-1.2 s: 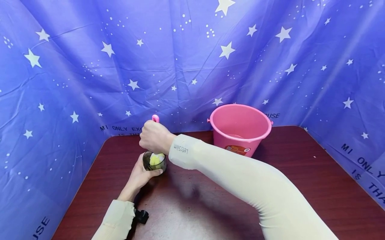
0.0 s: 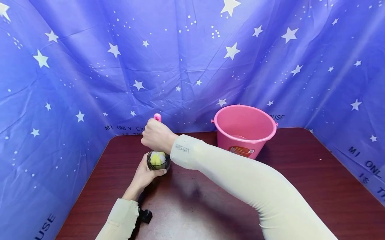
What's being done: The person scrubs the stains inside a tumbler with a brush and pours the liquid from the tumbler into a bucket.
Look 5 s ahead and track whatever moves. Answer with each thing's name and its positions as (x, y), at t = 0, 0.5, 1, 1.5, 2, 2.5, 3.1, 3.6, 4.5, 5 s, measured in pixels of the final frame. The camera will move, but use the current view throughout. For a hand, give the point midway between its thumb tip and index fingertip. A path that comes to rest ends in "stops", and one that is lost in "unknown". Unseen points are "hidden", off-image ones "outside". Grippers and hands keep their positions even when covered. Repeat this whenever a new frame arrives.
pink-handled brush with yellow and white sponge head: (158, 141) (163, 139) (163, 141) (158, 141) (157, 138) (163, 137) (165, 139) (162, 141) (153, 139) (156, 137)
right hand: (156, 139) (166, 140) (166, 144) (158, 143) (158, 138) (164, 136) (168, 140) (163, 142) (153, 140) (157, 136)

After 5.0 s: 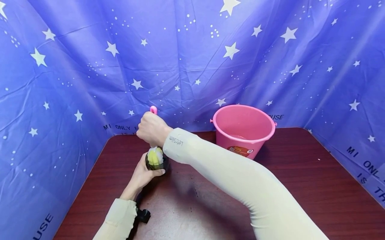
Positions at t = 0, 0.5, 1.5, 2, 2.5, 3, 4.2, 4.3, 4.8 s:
pink-handled brush with yellow and white sponge head: (155, 137) (160, 135) (164, 137) (165, 135) (166, 133) (168, 133) (174, 136) (175, 137) (178, 138)
right hand: (155, 136) (162, 136) (166, 141) (166, 139) (168, 138) (170, 137) (176, 139) (177, 140) (181, 142)

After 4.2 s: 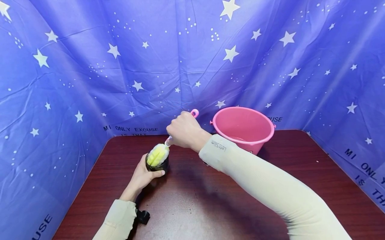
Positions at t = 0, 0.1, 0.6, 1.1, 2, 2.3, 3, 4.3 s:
pink-handled brush with yellow and white sponge head: (174, 137) (175, 138) (178, 140) (180, 140) (185, 142) (185, 141) (186, 141) (188, 143)
right hand: (176, 141) (177, 142) (181, 143) (184, 143) (192, 141) (192, 141) (193, 143) (196, 145)

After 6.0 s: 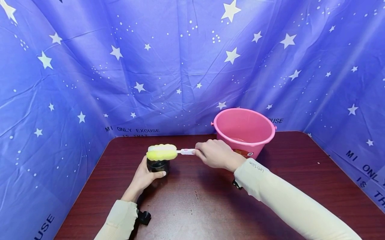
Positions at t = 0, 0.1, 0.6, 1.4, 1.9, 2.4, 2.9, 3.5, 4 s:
pink-handled brush with yellow and white sponge head: (192, 152) (193, 152) (194, 155) (196, 160) (198, 160) (203, 161) (210, 164) (215, 166) (216, 168)
right hand: (202, 154) (202, 155) (203, 158) (204, 163) (205, 164) (211, 165) (217, 168) (221, 171) (223, 173)

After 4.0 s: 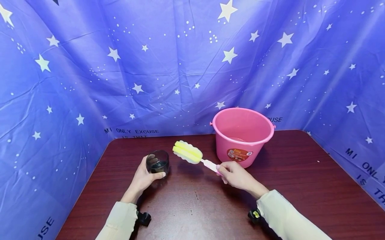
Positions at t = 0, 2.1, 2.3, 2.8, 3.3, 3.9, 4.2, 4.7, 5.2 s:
pink-handled brush with yellow and white sponge head: (216, 168) (217, 177) (217, 178) (217, 179) (217, 179) (217, 179) (217, 179) stops
right hand: (223, 173) (224, 183) (224, 183) (224, 184) (224, 185) (223, 186) (223, 186) (223, 188) (223, 189)

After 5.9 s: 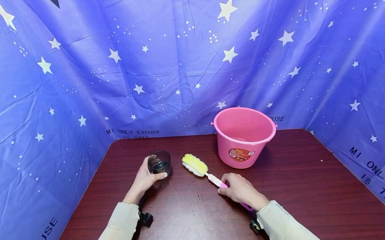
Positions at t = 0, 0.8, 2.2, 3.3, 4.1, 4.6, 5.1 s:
right hand: (225, 191) (227, 190) (233, 170) (248, 156) (260, 150) (270, 145) (274, 142)

